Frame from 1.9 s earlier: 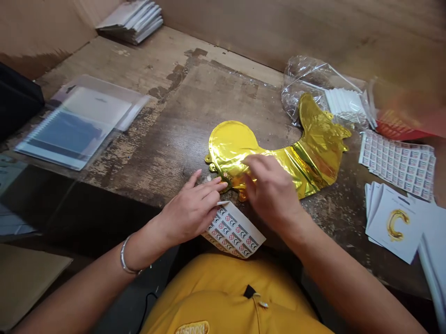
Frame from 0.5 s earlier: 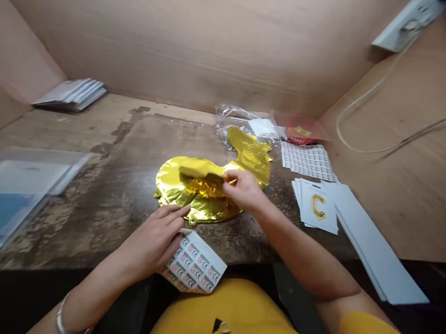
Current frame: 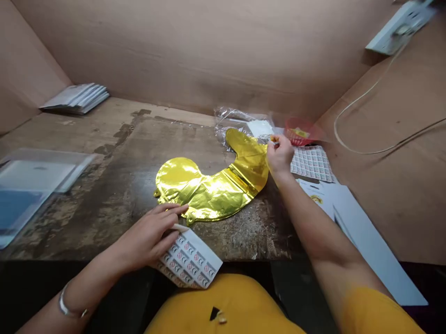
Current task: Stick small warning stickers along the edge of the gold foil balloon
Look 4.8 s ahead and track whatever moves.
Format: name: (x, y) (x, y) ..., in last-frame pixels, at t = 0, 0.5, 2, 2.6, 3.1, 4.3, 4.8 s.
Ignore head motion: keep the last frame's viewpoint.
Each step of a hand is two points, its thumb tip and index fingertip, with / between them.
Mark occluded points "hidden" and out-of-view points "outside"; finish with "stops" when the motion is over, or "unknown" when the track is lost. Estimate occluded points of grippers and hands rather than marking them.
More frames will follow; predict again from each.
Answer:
sheet of CE warning stickers: (190, 261) (193, 249) (207, 250) (208, 260) (206, 257) (203, 264) (201, 264)
left hand: (176, 233)/(183, 231) (166, 240)/(165, 244) (171, 254)/(150, 230) (190, 253)/(185, 242) (189, 256)/(183, 239) (177, 252)/(176, 247) (177, 253)/(166, 240)
right hand: (271, 147)/(268, 145) (229, 234)/(229, 234) (239, 232)/(237, 233) (237, 245)/(246, 232) (233, 250)/(230, 237) (230, 239)/(230, 242) (231, 238)/(236, 251)

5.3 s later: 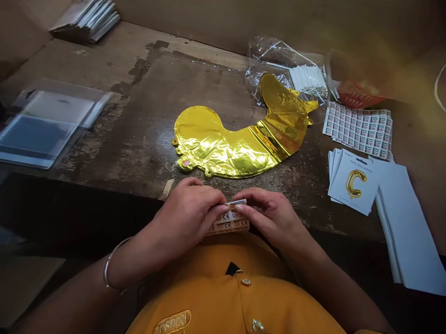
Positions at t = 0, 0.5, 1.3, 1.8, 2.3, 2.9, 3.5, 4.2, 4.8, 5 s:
sheet of CE warning stickers: (224, 219) (211, 213) (202, 228) (189, 237) (178, 233) (178, 195) (179, 195) stops
left hand: (227, 204)/(224, 211) (209, 206)/(196, 201) (211, 209)/(213, 212) (211, 208)/(207, 212) (200, 199)/(200, 203) (183, 187)/(185, 191) (183, 187)/(185, 191) (185, 186)/(187, 191) (180, 182)/(182, 186) (189, 179)/(190, 183)
right hand: (236, 207)/(232, 203) (231, 205)/(230, 209) (231, 202)/(227, 192) (224, 207)/(214, 207) (226, 186)/(219, 187) (199, 149)/(201, 156) (196, 150)/(199, 156) (201, 163)/(195, 157) (200, 148)/(214, 158) (198, 146)/(211, 156)

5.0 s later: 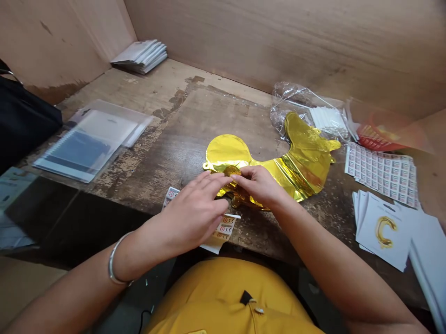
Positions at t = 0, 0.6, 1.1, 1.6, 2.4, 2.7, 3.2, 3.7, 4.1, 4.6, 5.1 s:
sheet of CE warning stickers: (213, 229) (212, 230) (211, 230) (228, 237) (211, 258) (211, 262) (206, 264) (202, 258) (208, 227) (216, 230) (215, 230)
gold foil balloon: (268, 178) (268, 175) (306, 154) (308, 144) stops
left hand: (221, 211)/(220, 214) (224, 208)/(220, 214) (223, 207)/(219, 214) (229, 225)/(227, 226) (230, 233)/(227, 236) (231, 232)/(225, 235) (231, 231)/(223, 232) (231, 224)/(222, 229) (212, 211)/(212, 213) stops
right hand: (229, 176)/(240, 187) (261, 181)/(256, 178) (336, 152)/(341, 148) (240, 227)/(240, 231) (242, 228)/(236, 224) (241, 232)/(235, 227) (243, 235)/(233, 228) (246, 244)/(235, 236) (253, 183)/(254, 185) (231, 180)/(231, 181) (229, 181)/(228, 182)

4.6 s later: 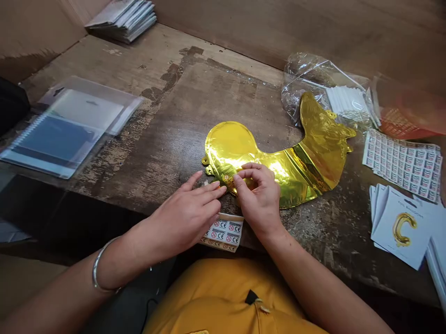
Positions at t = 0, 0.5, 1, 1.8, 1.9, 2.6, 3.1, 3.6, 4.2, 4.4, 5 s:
gold foil balloon: (277, 173) (277, 173) (277, 173) (277, 173) (277, 173) (277, 173) (277, 173) (278, 173) (281, 170) (282, 168) (277, 163)
left hand: (217, 214)/(217, 215) (217, 213)/(218, 214) (217, 213)/(217, 214) (217, 212)/(218, 214) (218, 212)/(219, 214) (205, 217)/(203, 219) (207, 216)/(205, 218) (206, 216)/(206, 218) (231, 211)/(226, 212) (229, 208)/(224, 210) (229, 209)/(220, 214)
right hand: (237, 175)/(236, 176) (235, 176)/(234, 177) (232, 177)/(232, 179) (239, 172)/(246, 166) (240, 171)/(245, 163) (237, 191)/(234, 188) (230, 191)/(233, 184) (236, 186)/(234, 194) (242, 163)/(247, 180) (243, 180)/(245, 171) (295, 175)/(286, 172)

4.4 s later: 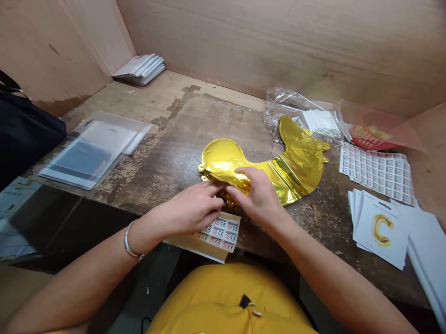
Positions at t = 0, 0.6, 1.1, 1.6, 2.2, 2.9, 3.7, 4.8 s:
sheet of CE warning stickers: (210, 235) (207, 233) (209, 233) (222, 234) (210, 254) (203, 257) (203, 255) (217, 241)
gold foil balloon: (262, 176) (261, 173) (299, 150) stops
left hand: (220, 211)/(216, 214) (220, 211)/(213, 217) (219, 212)/(212, 216) (218, 227)/(215, 227) (220, 231)/(215, 237) (220, 227)/(211, 235) (220, 227)/(211, 234) (219, 230)/(213, 229)
right hand: (231, 187)/(233, 180) (276, 183)/(268, 180) (319, 158)/(321, 154) (239, 223)/(241, 231) (231, 225)/(227, 217) (227, 232)/(221, 225) (224, 228)/(221, 229) (233, 226)/(236, 228)

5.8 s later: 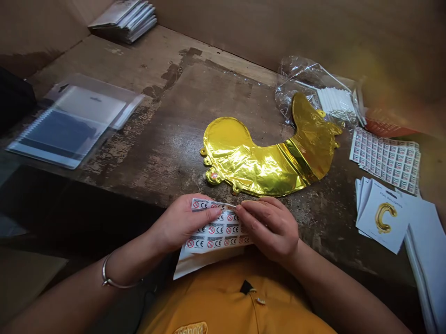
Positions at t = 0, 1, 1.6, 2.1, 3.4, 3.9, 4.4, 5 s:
sheet of CE warning stickers: (213, 233) (211, 241) (223, 238) (228, 222) (227, 221) (222, 221) (232, 220) (225, 222)
gold foil balloon: (266, 168) (266, 168) (266, 168) (266, 168) (266, 168) (268, 165) (272, 164) (276, 162)
left hand: (228, 210)/(214, 217) (224, 207)/(219, 216) (224, 211)/(220, 219) (217, 204)/(217, 205) (216, 204)/(216, 205) (210, 201)/(213, 202) (227, 198)/(221, 199) (225, 199)/(217, 201)
right hand: (247, 217)/(237, 213) (246, 223)/(235, 216) (260, 197)/(258, 200) (230, 162)/(231, 170) (244, 159)/(243, 151) (230, 172)/(231, 179) (231, 159)/(241, 167) (247, 166)/(243, 165)

